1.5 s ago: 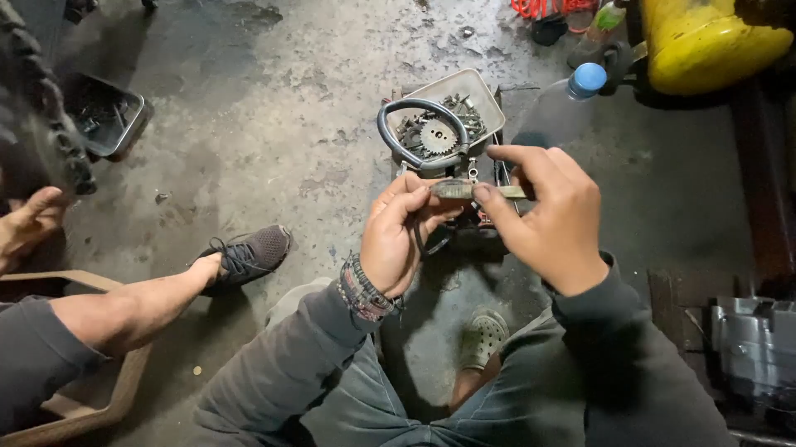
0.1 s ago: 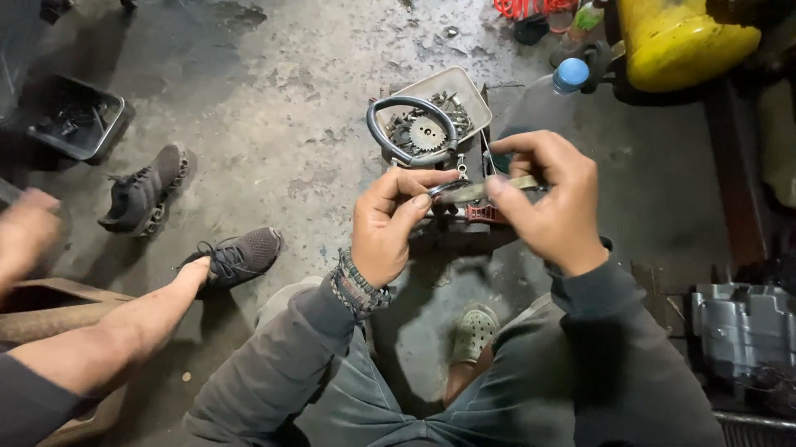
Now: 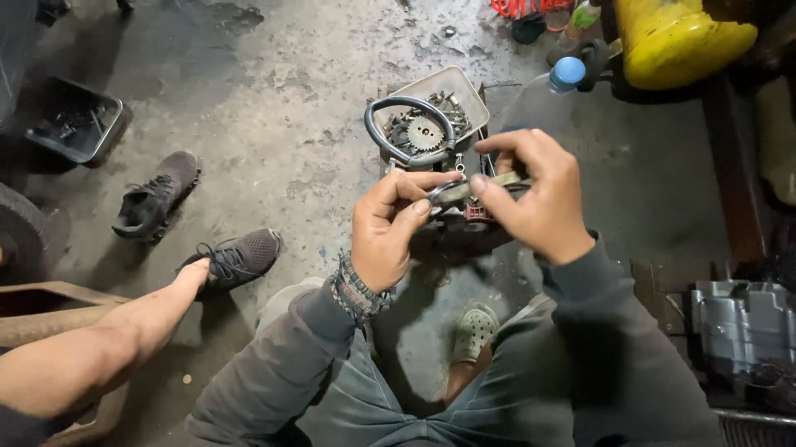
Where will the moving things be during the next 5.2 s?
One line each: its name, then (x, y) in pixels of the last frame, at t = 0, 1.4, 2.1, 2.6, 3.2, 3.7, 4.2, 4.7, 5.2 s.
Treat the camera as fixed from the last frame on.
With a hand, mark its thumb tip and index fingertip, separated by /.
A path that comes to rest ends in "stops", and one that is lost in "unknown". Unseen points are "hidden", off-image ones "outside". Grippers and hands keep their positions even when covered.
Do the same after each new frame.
small pale-handled cleaning brush: (489, 185) (511, 164) (522, 181) (468, 197) (502, 158) (493, 174) (468, 186) (472, 207) (506, 177)
black rubber gasket loop: (443, 199) (438, 193) (450, 201) (443, 206) (434, 201) (450, 209) (462, 220) (445, 232) (440, 222)
left hand: (427, 197)/(426, 209) (393, 184)/(398, 186) (436, 200)/(453, 203) (432, 200)/(448, 207) (417, 199)/(441, 202) (435, 211)/(449, 215) (445, 223)/(465, 215) (432, 223)/(458, 202) (418, 214)/(443, 192)
right hand: (470, 178)/(478, 147) (479, 180)/(466, 170) (486, 185)/(485, 196) (472, 184)/(451, 171) (516, 141)/(490, 148) (518, 148)/(498, 192) (485, 162)/(500, 203) (458, 200)/(467, 184) (487, 168)/(501, 154)

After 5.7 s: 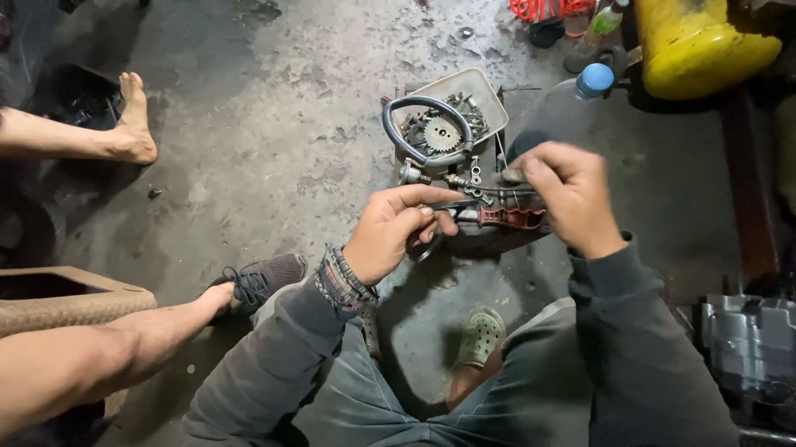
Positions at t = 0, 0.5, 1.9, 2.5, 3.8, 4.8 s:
small pale-handled cleaning brush: (516, 175) (490, 202) (518, 172) (491, 188) (500, 195) (499, 205)
black rubber gasket loop: (448, 217) (464, 224) (463, 228) (459, 213) (446, 230) (452, 238)
left hand: (428, 215)/(456, 193) (442, 220)/(471, 205) (438, 210)/(464, 199) (426, 205)/(452, 194) (442, 212)/(464, 200) (440, 225)/(466, 208)
right hand: (528, 157)/(515, 172) (504, 170)/(480, 209) (505, 155)/(518, 160) (507, 160)/(462, 214) (488, 184)/(518, 188) (472, 199)/(509, 198)

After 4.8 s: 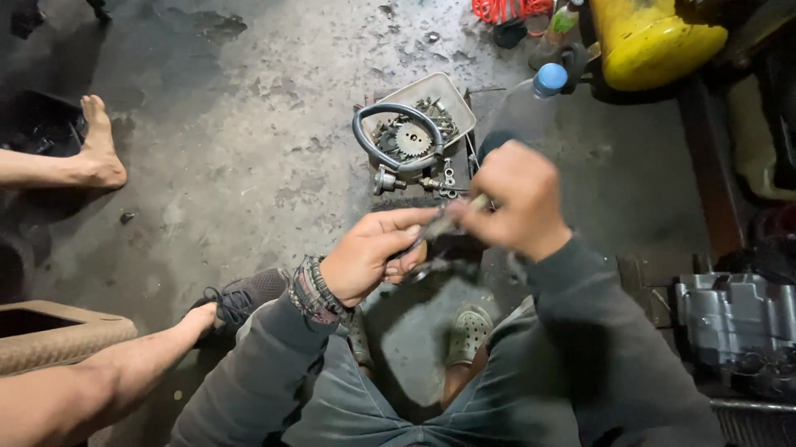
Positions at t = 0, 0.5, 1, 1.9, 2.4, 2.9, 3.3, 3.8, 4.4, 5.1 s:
small pale-handled cleaning brush: (470, 207) (439, 195) (460, 188) (455, 222) (504, 185) (451, 172) (468, 160) (475, 178) (478, 176) (466, 212)
black rubber gasket loop: (429, 243) (433, 235) (450, 230) (436, 228) (430, 223) (436, 217) (429, 227) (444, 236) (433, 222) (425, 213)
left hand: (415, 231)/(440, 213) (406, 227)/(441, 225) (417, 241)/(446, 235) (412, 238)/(447, 214) (408, 244)/(448, 220) (403, 248)/(443, 236) (399, 252)/(442, 244) (425, 235)/(442, 257) (404, 214)/(425, 227) (398, 198)/(411, 211)
right hand: (443, 204)/(480, 200) (440, 174)/(437, 214) (484, 176)/(477, 214) (441, 222)/(446, 188) (482, 183)/(490, 160) (464, 172)/(450, 200) (456, 166)/(434, 175) (440, 197)/(463, 199) (486, 168)/(510, 189) (452, 212)/(482, 202)

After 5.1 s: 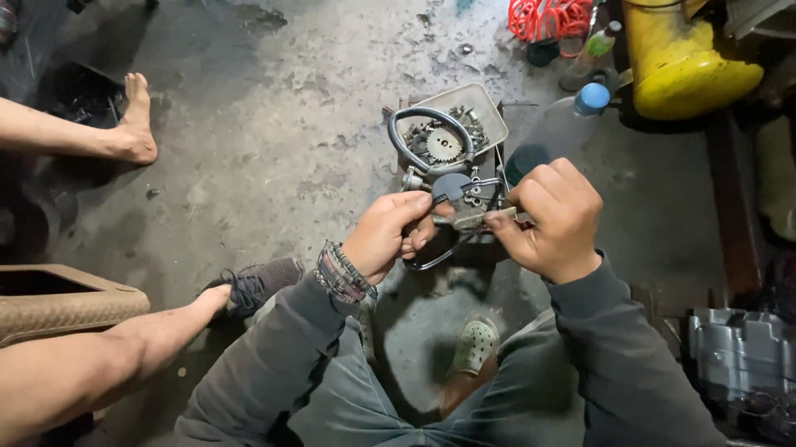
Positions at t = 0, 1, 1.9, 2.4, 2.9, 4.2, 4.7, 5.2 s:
small pale-handled cleaning brush: (498, 216) (528, 205) (515, 213) (486, 224) (485, 226) (488, 221) (521, 196) (497, 211)
black rubber gasket loop: (455, 214) (459, 225) (448, 211) (449, 233) (453, 232) (448, 233) (445, 214) (448, 223)
left hand: (430, 196)/(442, 210) (431, 208)/(426, 225) (438, 205)/(449, 184) (444, 226)/(458, 205) (442, 234)/(461, 212) (453, 226)/(464, 207) (430, 215)/(444, 196) (447, 220)/(456, 200)
right hand: (485, 215)/(514, 208) (511, 203)/(503, 161) (481, 242)/(489, 181) (470, 229)/(472, 200) (466, 237)/(462, 207) (464, 227)/(468, 204) (497, 193)/(512, 168) (474, 205)/(483, 188)

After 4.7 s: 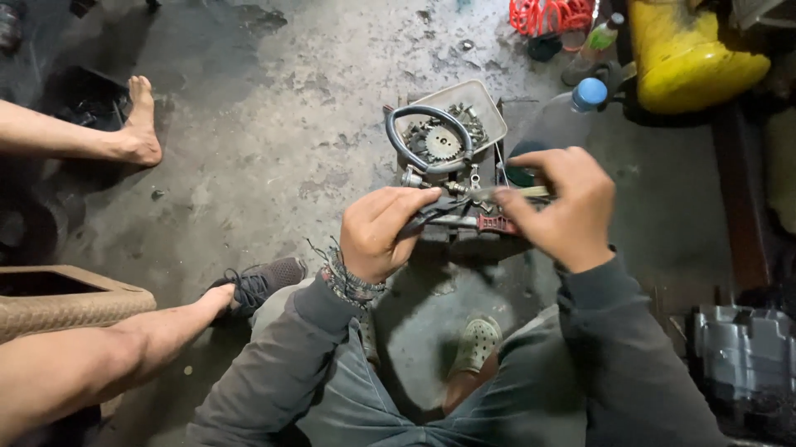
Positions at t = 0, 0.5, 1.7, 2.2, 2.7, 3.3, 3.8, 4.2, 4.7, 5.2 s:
small pale-handled cleaning brush: (517, 192) (493, 208) (505, 211) (501, 215) (494, 217) (522, 191) (495, 197) (483, 204) (497, 203) (508, 199)
black rubber gasket loop: (440, 211) (443, 221) (444, 228) (445, 237) (443, 227) (447, 211) (442, 207) (438, 217) stops
left hand: (425, 212)/(439, 193) (442, 217)/(451, 197) (433, 243)/(454, 206) (437, 252)/(457, 212) (440, 231)/(454, 203) (435, 207)/(445, 187) (430, 202)/(443, 185) (443, 207)/(455, 191) (440, 211)/(457, 193) (435, 216)/(451, 198)
right hand: (493, 190)/(509, 164) (469, 202)/(480, 184) (476, 214)/(484, 189) (470, 224)/(478, 194) (472, 216)/(487, 198) (506, 175)/(515, 172) (474, 193)/(489, 191) (459, 200)/(488, 204) (472, 205)/(502, 204) (484, 198)/(514, 198)

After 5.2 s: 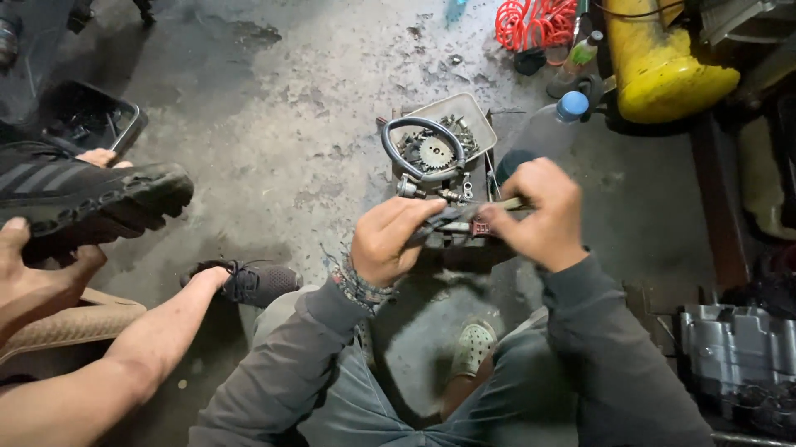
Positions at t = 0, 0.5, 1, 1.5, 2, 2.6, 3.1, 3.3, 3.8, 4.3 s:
small pale-handled cleaning brush: (500, 206) (490, 216) (492, 217) (486, 215) (502, 196) (499, 224) (491, 213) (498, 208) (472, 216) (524, 185)
black rubber gasket loop: (438, 223) (430, 219) (439, 228) (439, 225) (428, 210) (445, 209) (444, 217) (435, 213) (434, 213) (443, 209)
left hand: (432, 222)/(447, 205) (432, 213)/(440, 194) (441, 220)/(452, 207) (439, 220)/(452, 204) (425, 207)/(431, 189) (441, 210)/(442, 186) (446, 219)/(452, 197) (437, 213)/(440, 191) (448, 214)/(450, 193) (433, 210)/(438, 190)
right hand: (477, 205)/(506, 205) (470, 210)/(500, 218) (472, 212)/(502, 211) (462, 215)/(495, 210) (475, 188)/(507, 192) (466, 209)/(472, 210) (478, 208)/(478, 190) (485, 201)/(485, 182) (456, 210)/(464, 198) (501, 176)/(515, 169)

